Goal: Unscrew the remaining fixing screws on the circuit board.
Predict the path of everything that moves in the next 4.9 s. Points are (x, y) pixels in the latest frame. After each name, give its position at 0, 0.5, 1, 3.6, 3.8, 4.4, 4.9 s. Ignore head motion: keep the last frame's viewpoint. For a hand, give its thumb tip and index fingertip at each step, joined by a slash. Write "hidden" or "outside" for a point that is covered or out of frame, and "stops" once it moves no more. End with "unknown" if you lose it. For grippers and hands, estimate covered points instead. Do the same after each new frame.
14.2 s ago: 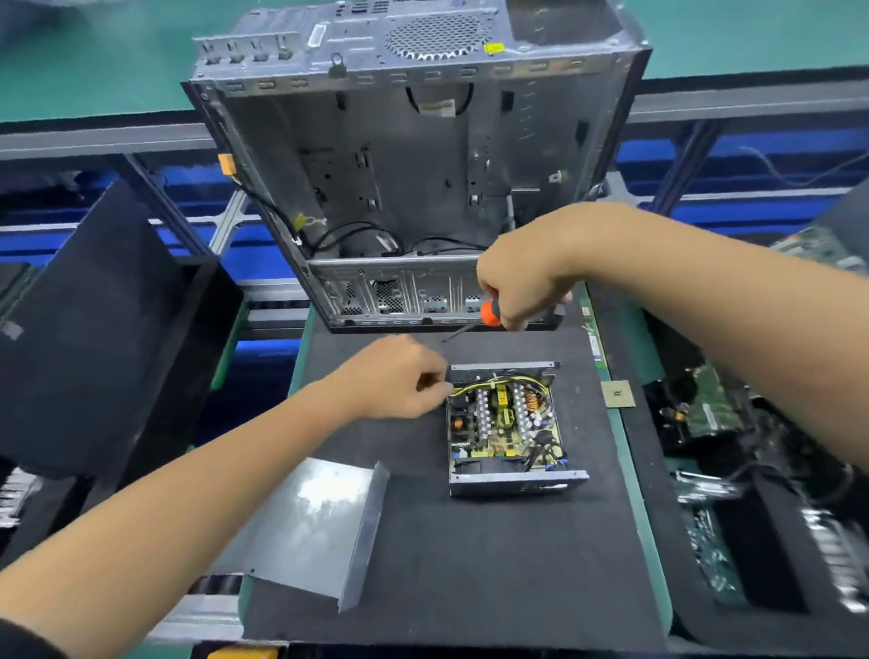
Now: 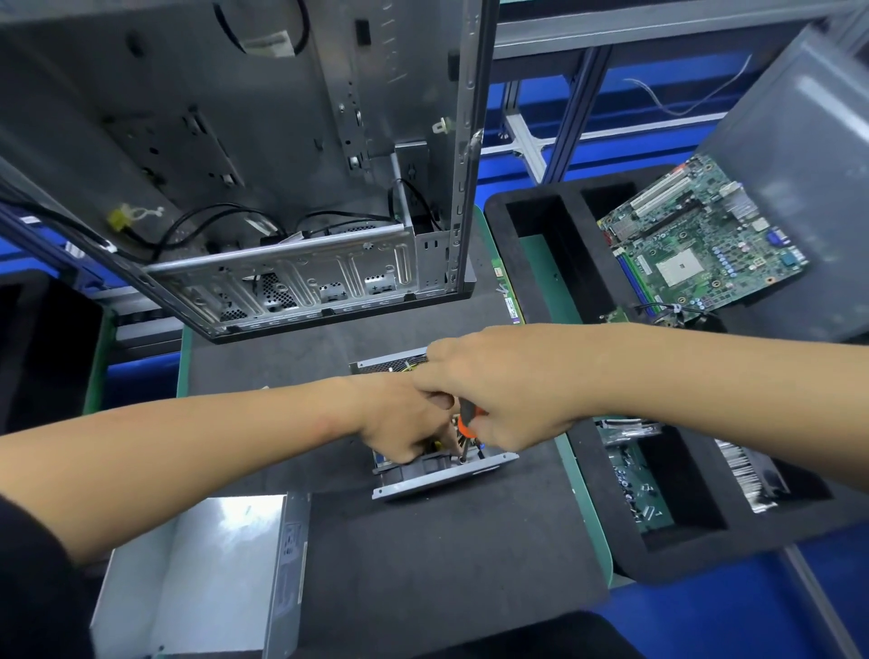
orange and black screwdriver: (468, 424) (472, 419) (476, 408) (508, 424) (515, 420) (509, 423) (503, 403)
left hand: (422, 438)/(455, 438) (423, 438)/(446, 439) (425, 439)/(463, 446) (477, 441)/(485, 433) (472, 447)/(479, 444) (473, 430)/(477, 427) (405, 365)/(416, 359)
right hand: (439, 398)/(445, 389) (451, 434)/(451, 411) (443, 406)/(459, 392) (506, 415)/(539, 394) (507, 410)/(538, 392) (496, 401)/(517, 393) (482, 373)/(514, 363)

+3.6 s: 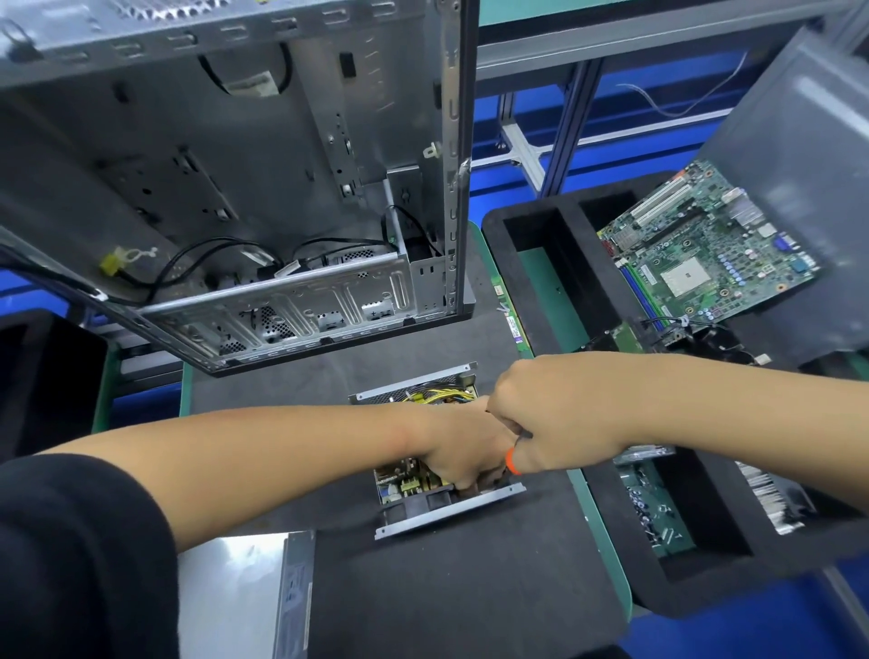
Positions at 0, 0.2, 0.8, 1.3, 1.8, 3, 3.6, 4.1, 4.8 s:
orange and black screwdriver: (512, 461) (519, 456) (514, 458) (505, 439) (305, 360) (289, 384) (415, 319) (490, 331) (381, 363)
left hand: (483, 471)/(491, 463) (477, 479)/(484, 477) (477, 462)/(482, 458) (404, 398)/(415, 392) (166, 452)/(178, 450) (179, 454)/(205, 455) (385, 393)/(365, 400) (473, 414)/(466, 412) (348, 410)/(334, 423)
right hand: (510, 450)/(542, 428) (510, 446)/(542, 426) (498, 436)/(521, 426) (482, 408)/(515, 397) (316, 309)/(305, 327) (303, 386)/(332, 383) (437, 323)/(443, 321) (499, 332)/(508, 340) (398, 359)/(403, 348)

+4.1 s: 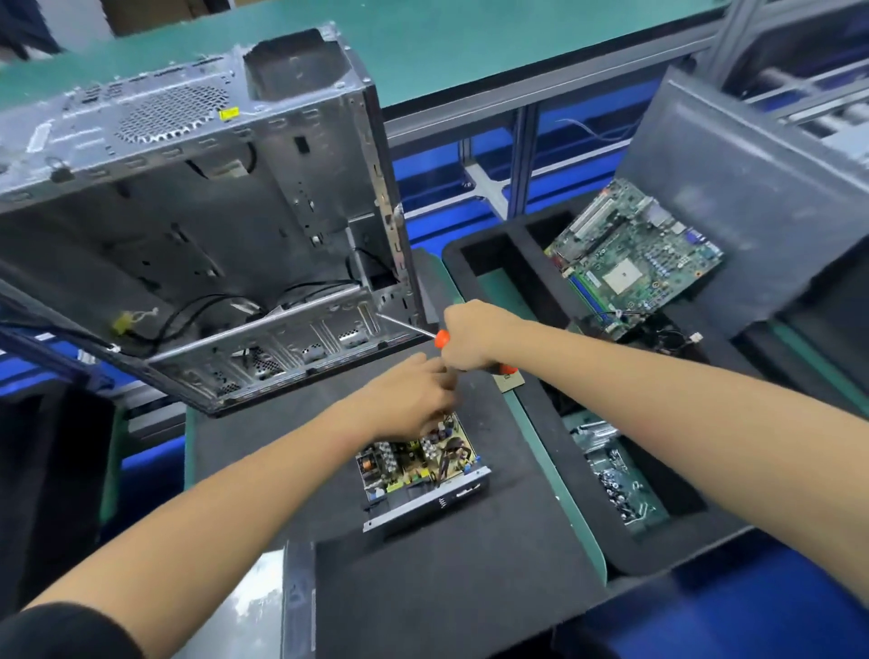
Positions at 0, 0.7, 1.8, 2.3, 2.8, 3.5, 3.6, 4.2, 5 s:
orange and black screwdriver: (443, 338) (350, 374) (332, 420) (320, 418) (318, 420) (315, 421) (315, 421) (313, 422) (328, 410)
wire bundle with white connector: (424, 429) (319, 452) (343, 489) stops
left hand: (440, 412)/(434, 412) (332, 424)/(321, 437) (353, 464)/(339, 449) (353, 466)/(345, 441) stops
right hand: (451, 338)/(459, 343) (362, 367)/(368, 359) (327, 398)/(328, 393) (336, 391)/(336, 390) (332, 392)/(337, 393) (300, 411)/(284, 405) (306, 407)/(290, 401) (314, 404)/(311, 401) (313, 401)/(334, 387)

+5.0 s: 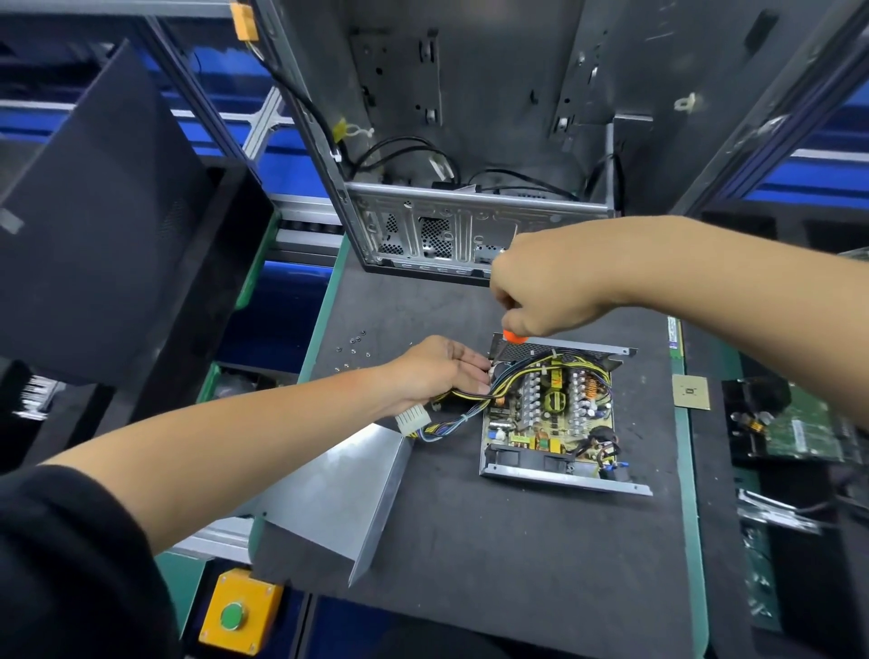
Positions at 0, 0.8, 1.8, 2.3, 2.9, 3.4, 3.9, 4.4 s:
orange and black screwdriver: (512, 336) (508, 329) (512, 331) (503, 331) (499, 336) (504, 331) (497, 331) (495, 339)
right hand: (503, 318)/(529, 314) (508, 318)/(501, 324) (504, 319)/(524, 318) (480, 304)/(494, 301) (510, 321)/(504, 333) (493, 304)/(526, 316) (508, 318)/(490, 325) (487, 318)/(509, 316)

